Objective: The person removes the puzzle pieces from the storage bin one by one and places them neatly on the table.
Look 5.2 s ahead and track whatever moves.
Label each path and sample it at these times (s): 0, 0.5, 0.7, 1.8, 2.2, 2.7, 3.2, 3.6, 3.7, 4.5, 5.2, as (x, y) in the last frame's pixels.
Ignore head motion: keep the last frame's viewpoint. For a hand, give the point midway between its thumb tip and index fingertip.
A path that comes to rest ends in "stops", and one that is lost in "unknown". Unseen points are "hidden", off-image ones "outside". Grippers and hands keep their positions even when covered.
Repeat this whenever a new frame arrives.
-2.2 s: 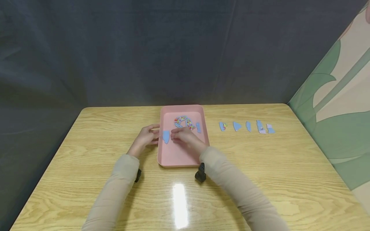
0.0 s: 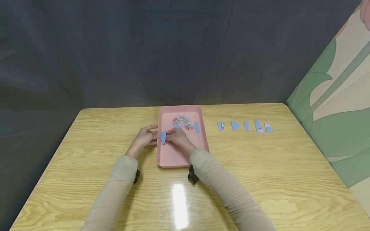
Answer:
wide tapered blue puzzle piece: (164, 137) (163, 137) (164, 137) (192, 127) (206, 125) (218, 132) (221, 136) (224, 137) stops
right hand: (170, 137) (170, 137) (170, 137) (198, 125) (212, 122) (224, 128) (227, 132) (230, 132) (230, 132) stops

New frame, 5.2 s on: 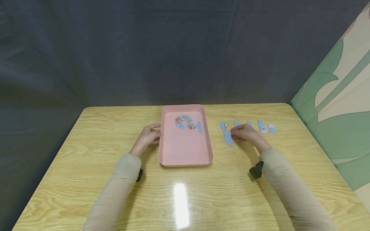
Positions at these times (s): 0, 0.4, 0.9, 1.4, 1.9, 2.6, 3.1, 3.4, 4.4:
narrow blue puzzle piece: (199, 127) (199, 127) (199, 127) (199, 127) (199, 129) (198, 127) (197, 127) (196, 128) (221, 124)
right hand: (236, 132) (229, 124) (207, 120) (199, 123) (199, 125) (204, 127) (200, 125) (199, 125) (224, 120)

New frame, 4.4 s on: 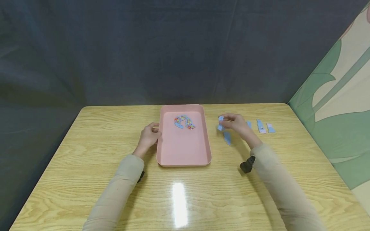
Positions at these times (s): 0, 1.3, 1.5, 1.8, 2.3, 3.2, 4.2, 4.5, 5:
narrow blue puzzle piece: (220, 123) (238, 137) stops
right hand: (224, 119) (243, 133) (244, 133) (245, 135) (245, 133) (209, 117) (194, 122) (194, 123) (192, 125)

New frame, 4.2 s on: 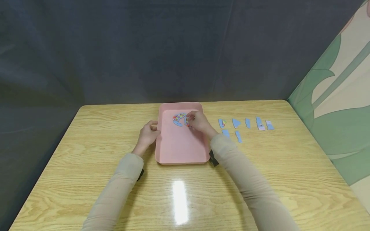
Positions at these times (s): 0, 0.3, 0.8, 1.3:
colorful rounded puzzle piece: (188, 121) (188, 121) (187, 122) (183, 128)
right hand: (193, 120) (193, 121) (190, 123) (189, 130)

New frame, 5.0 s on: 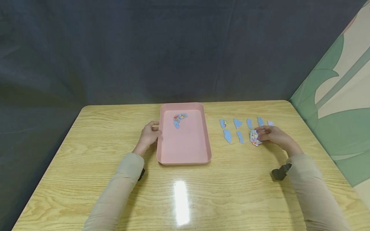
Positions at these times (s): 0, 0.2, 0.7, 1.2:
right hand: (261, 134) (260, 135) (258, 133) (241, 120)

